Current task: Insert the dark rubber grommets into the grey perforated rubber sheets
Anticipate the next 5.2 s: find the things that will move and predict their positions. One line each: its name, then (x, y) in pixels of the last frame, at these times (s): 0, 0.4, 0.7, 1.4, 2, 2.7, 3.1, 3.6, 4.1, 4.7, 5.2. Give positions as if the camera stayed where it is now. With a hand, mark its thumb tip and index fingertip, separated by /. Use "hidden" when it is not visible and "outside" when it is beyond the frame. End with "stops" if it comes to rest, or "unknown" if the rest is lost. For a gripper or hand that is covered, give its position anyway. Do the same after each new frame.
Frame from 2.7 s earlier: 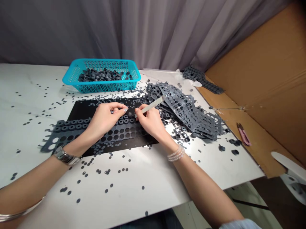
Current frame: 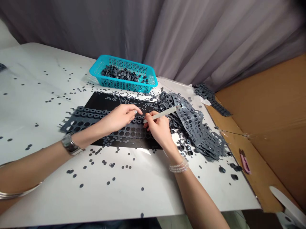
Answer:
slim pale grey hand tool: (161, 114) (160, 114) (162, 115) (171, 115) (164, 115) (166, 114) (165, 114) (166, 120) (165, 121) (166, 119) (171, 117)
handful of dark rubber grommets: hidden hidden (126, 105) (133, 106) hidden hidden hidden hidden hidden hidden (131, 106)
left hand: (139, 114)/(143, 114) (140, 119)/(140, 124) (134, 100)/(133, 99) (141, 101)/(143, 101) (140, 117)/(144, 116) (142, 114)/(143, 114) (143, 115)/(145, 115) (143, 114)/(146, 116) (144, 115)/(147, 116) (130, 88)/(127, 88) (139, 100)/(139, 97)
right hand: (147, 113)/(146, 122) (146, 114)/(147, 123) (147, 112)/(147, 121) (156, 107)/(153, 114) (148, 111)/(148, 120) (151, 110)/(149, 118) (150, 112)/(148, 120) (147, 118)/(145, 120) (146, 119)/(143, 120) (147, 116)/(145, 119) (154, 107)/(152, 112)

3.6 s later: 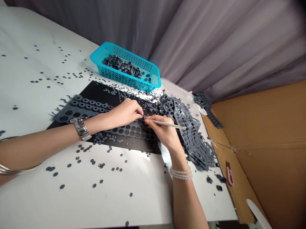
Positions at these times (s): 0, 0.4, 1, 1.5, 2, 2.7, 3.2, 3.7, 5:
slim pale grey hand tool: (165, 124) (164, 125) (165, 124) (171, 123) (164, 125) (180, 121) (174, 124) (170, 121) (179, 121)
grey perforated rubber sheet with grommets: (108, 122) (108, 122) (108, 122) (108, 122) (108, 122) (108, 122) (108, 122) (108, 122) (115, 119)
handful of dark rubber grommets: hidden hidden hidden (131, 104) (130, 104) (139, 118) (130, 84) hidden hidden
left hand: (141, 114)/(144, 116) (142, 114)/(145, 116) (133, 85)/(130, 84) (141, 99)/(141, 96) (135, 98)/(138, 94) (141, 106)/(147, 105) (132, 70)/(141, 71) (134, 35)/(140, 44) (138, 119)/(138, 121)
right hand: (146, 119)/(143, 121) (145, 120)/(141, 120) (146, 117)/(143, 120) (155, 109)/(152, 113) (144, 113)/(141, 117) (165, 107)/(162, 108) (160, 107)/(156, 113) (160, 106)/(155, 112) (165, 107)/(160, 114)

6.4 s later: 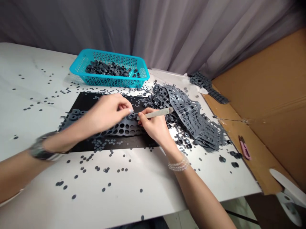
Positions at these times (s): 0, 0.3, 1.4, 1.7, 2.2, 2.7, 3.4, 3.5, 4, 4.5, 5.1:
slim pale grey hand tool: (156, 114) (159, 112) (155, 114) (158, 112) (168, 111) (163, 111) (158, 112) stops
handful of dark rubber grommets: hidden (127, 98) (126, 94) (126, 93) (126, 110) (125, 110) (122, 109) (122, 109) (120, 108) (119, 105) (119, 106)
left hand: (132, 108)/(131, 111) (125, 97)/(127, 95) (135, 112)/(136, 115) (127, 94)/(124, 94) (129, 104)/(134, 100) (128, 101)/(132, 99) (133, 117)/(135, 117) (133, 117)/(134, 119) (127, 100)/(128, 97) (131, 96)/(134, 97) (132, 101)/(130, 103)
right hand: (140, 113)/(140, 120) (141, 109)/(142, 116) (140, 110)/(141, 118) (143, 107)/(142, 115) (152, 104)/(152, 111) (144, 107)/(144, 114) (140, 111)/(141, 119) (140, 111)/(141, 120) (142, 108)/(142, 116) stops

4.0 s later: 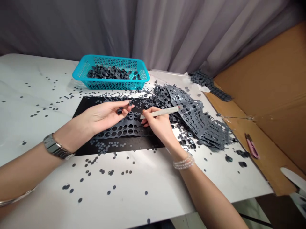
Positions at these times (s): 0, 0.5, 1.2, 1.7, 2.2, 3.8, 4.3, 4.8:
slim pale grey hand tool: (161, 113) (161, 113) (159, 114) (171, 111) (165, 112) (143, 100) (152, 110) (154, 116)
grey perforated rubber sheet with grommets: (114, 128) (114, 128) (115, 126) (124, 122) (124, 122) (102, 130) (110, 129) (104, 132)
left hand: (129, 102)/(129, 99) (133, 98)/(136, 99) (133, 103)/(132, 105) (126, 101)/(126, 98) (101, 35)/(107, 46) (87, 123)/(98, 122) (113, 115)/(118, 113) unknown
right hand: (144, 110)/(144, 118) (143, 109)/(144, 117) (142, 110)/(144, 118) (152, 102)/(152, 111) (149, 104)/(149, 115) (124, 96)/(126, 102) (133, 103)/(136, 112) (139, 105)/(139, 114)

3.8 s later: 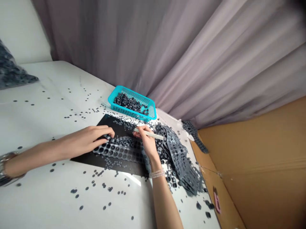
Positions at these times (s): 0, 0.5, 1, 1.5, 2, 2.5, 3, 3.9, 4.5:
slim pale grey hand tool: (151, 134) (154, 144) (153, 148) (152, 147) (150, 146) (137, 176) (133, 176) (131, 174) (156, 148)
left hand: (106, 138)/(113, 139) (123, 136)/(126, 135) unknown
right hand: (139, 127)/(137, 130) (143, 133)/(141, 140) (145, 135)/(142, 142) (145, 135)/(143, 141) (138, 137)/(137, 146) (126, 156)/(123, 148) (126, 157)/(123, 151) (129, 151)/(126, 147) (145, 139)/(142, 146)

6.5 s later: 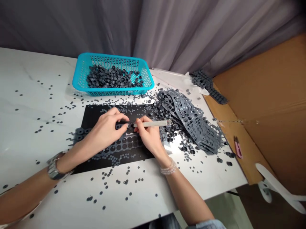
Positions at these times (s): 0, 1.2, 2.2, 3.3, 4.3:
slim pale grey hand tool: (153, 124) (161, 120) (148, 124) (147, 123) (164, 121)
grey perforated rubber sheet with grommets: (117, 139) (119, 138) (120, 139) (122, 140) (124, 136)
handful of dark rubber grommets: hidden (118, 118) hidden hidden (111, 121)
left hand: (127, 123)/(129, 120) (117, 115)/(122, 110) (128, 130)/(128, 132) (129, 126)/(131, 126) (118, 112)/(117, 112)
right hand: (137, 118)/(138, 129) (146, 113)/(145, 123) (134, 122)/(136, 133) (133, 119)/(134, 128) (149, 112)/(147, 120)

